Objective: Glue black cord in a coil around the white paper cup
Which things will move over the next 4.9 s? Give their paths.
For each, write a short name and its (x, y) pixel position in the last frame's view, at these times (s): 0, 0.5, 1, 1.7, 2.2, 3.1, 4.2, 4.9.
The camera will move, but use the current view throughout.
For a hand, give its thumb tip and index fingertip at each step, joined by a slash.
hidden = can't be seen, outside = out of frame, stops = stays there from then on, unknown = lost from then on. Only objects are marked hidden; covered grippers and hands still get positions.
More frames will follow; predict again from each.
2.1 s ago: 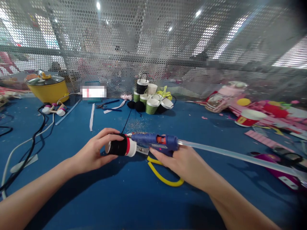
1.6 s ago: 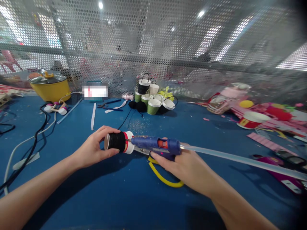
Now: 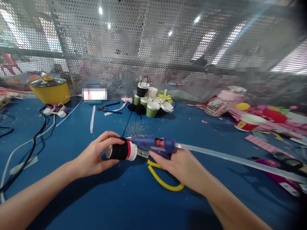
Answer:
white paper cup wrapped in black cord: (123, 151) (120, 144) (121, 145) (124, 155) (126, 161) (129, 166) (133, 165) (127, 157)
blue hot glue gun: (154, 144) (162, 127) (159, 130) (162, 132) (167, 136) stops
black cord: (128, 124) (128, 124) (128, 124) (135, 132) (136, 134) (136, 135) (135, 133) (133, 132)
left hand: (117, 158)/(124, 144) (115, 152)/(119, 136) (116, 154)/(119, 136) (120, 163)/(124, 141) (122, 168)/(126, 148) (126, 173)/(129, 154) (122, 173)/(134, 162) (125, 164)/(124, 146)
right hand: (153, 150)/(150, 152) (156, 136)/(160, 139) (159, 129)/(165, 137) (131, 126)/(134, 132) (132, 125)/(135, 133) (132, 124)/(134, 133) (127, 142)/(135, 147) (127, 138)/(134, 144)

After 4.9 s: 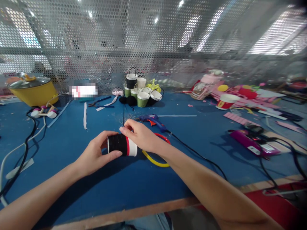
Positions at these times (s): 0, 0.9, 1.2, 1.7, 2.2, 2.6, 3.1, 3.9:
white paper cup wrapped in black cord: (122, 145) (124, 147) (123, 143) (120, 140) (116, 135) (115, 134) (116, 136) (117, 137)
blue hot glue gun: (152, 119) (152, 119) (152, 118) (149, 108) (146, 127) (145, 130) (146, 131) (147, 129)
left hand: (121, 151)/(119, 136) (121, 157)/(123, 136) (119, 153)/(121, 133) (116, 150)/(118, 130) (115, 143)/(114, 125) (114, 143)/(113, 125) (114, 143)/(114, 126) (113, 144)/(116, 128)
right hand: (120, 128)/(127, 132) (146, 113)/(150, 118) (156, 125)/(156, 125) (152, 120)/(154, 121) (147, 137)/(146, 140) (150, 138)/(146, 143) stops

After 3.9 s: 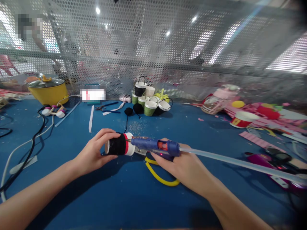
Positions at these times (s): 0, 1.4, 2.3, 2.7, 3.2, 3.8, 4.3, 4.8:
white paper cup wrapped in black cord: (121, 145) (123, 147) (121, 145) (120, 144) (119, 143) (122, 148) (126, 151) (128, 155)
blue hot glue gun: (157, 146) (158, 144) (160, 145) (159, 147) (159, 150) (157, 142) (159, 125) (162, 131)
left hand: (116, 152)/(121, 136) (115, 152)/(121, 139) (117, 153)/(121, 136) (118, 153)/(119, 134) (118, 151)/(116, 134) (119, 156)/(122, 137) (117, 158)/(126, 144) (120, 163)/(129, 149)
right hand: (156, 152)/(151, 156) (158, 150)/(153, 151) (156, 151)/(155, 155) (158, 152)/(153, 155) (155, 154)/(156, 161) (155, 151)/(151, 154) (157, 127)/(160, 137) (127, 126)/(123, 145)

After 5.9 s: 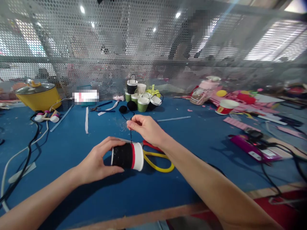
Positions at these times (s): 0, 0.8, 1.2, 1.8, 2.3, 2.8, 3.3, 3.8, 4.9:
white paper cup wrapped in black cord: (128, 156) (129, 155) (125, 148) (123, 149) (126, 155) (127, 157) (122, 147) (119, 143) (117, 141)
blue hot glue gun: (153, 124) (153, 124) (153, 124) (153, 124) (153, 124) (152, 123) (152, 122) (150, 126) (148, 137)
black cord: (131, 130) (125, 129) (126, 127) (123, 123) (126, 128) (119, 121) stops
left hand: (123, 167)/(127, 144) (122, 165)/(127, 147) (121, 160)/(122, 139) (121, 154)/(122, 139) (122, 163)/(126, 139) (123, 164)/(129, 145) (118, 154)/(121, 135) (116, 151)/(118, 134) (115, 150)/(116, 133)
right hand: (126, 122)/(130, 128) (123, 136)/(130, 140) (126, 121)/(129, 132) (130, 148)/(124, 131) (125, 118)/(123, 133) (127, 109)/(128, 117) (155, 129)/(154, 126) (146, 136)/(146, 135) (150, 145)/(148, 147)

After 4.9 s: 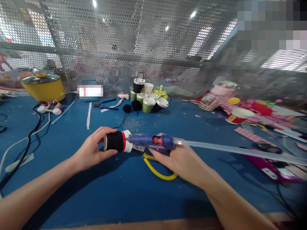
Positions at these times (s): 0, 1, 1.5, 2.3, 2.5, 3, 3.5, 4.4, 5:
white paper cup wrapped in black cord: (118, 141) (121, 144) (122, 145) (118, 141) (119, 141) (123, 146) (125, 149) (127, 156) (130, 157)
blue hot glue gun: (153, 141) (155, 138) (155, 137) (156, 143) (156, 141) (156, 119) (159, 127) stops
black cord: (123, 122) (123, 122) (123, 122) (123, 122) (123, 122) (123, 122) (124, 124) (136, 129) (133, 126)
left hand: (115, 149)/(118, 132) (114, 150)/(121, 136) (115, 151)/(122, 137) (115, 148)/(117, 131) (116, 149)/(118, 132) (116, 153)/(122, 135) (118, 157)/(125, 139) (121, 165)/(126, 143) (121, 167)/(130, 149)
right hand: (154, 149)/(150, 150) (156, 147)/(154, 153) (155, 144)/(153, 150) (154, 150)/(156, 156) (154, 148)/(153, 151) (154, 123)/(158, 130) (123, 120)/(122, 138) (130, 121)/(136, 127) (124, 133)/(131, 140)

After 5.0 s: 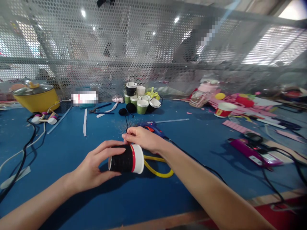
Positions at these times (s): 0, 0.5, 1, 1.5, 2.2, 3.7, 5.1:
white paper cup wrapped in black cord: (127, 158) (124, 155) (123, 155) (123, 157) (120, 149) (115, 145) (118, 146)
blue hot glue gun: (153, 127) (153, 127) (153, 127) (152, 122) (151, 117) (147, 140) (151, 138)
left hand: (119, 170)/(126, 151) (121, 167)/(122, 141) (118, 160)/(119, 145) (118, 164)/(124, 145) (115, 157)/(119, 138) (113, 153)/(115, 135) (111, 153)/(119, 141)
right hand: (120, 137)/(127, 143) (123, 134)/(131, 139) (121, 133)/(128, 137) (131, 117)/(133, 123) (154, 127)/(154, 123) (148, 147)/(143, 149) (150, 147)/(147, 151)

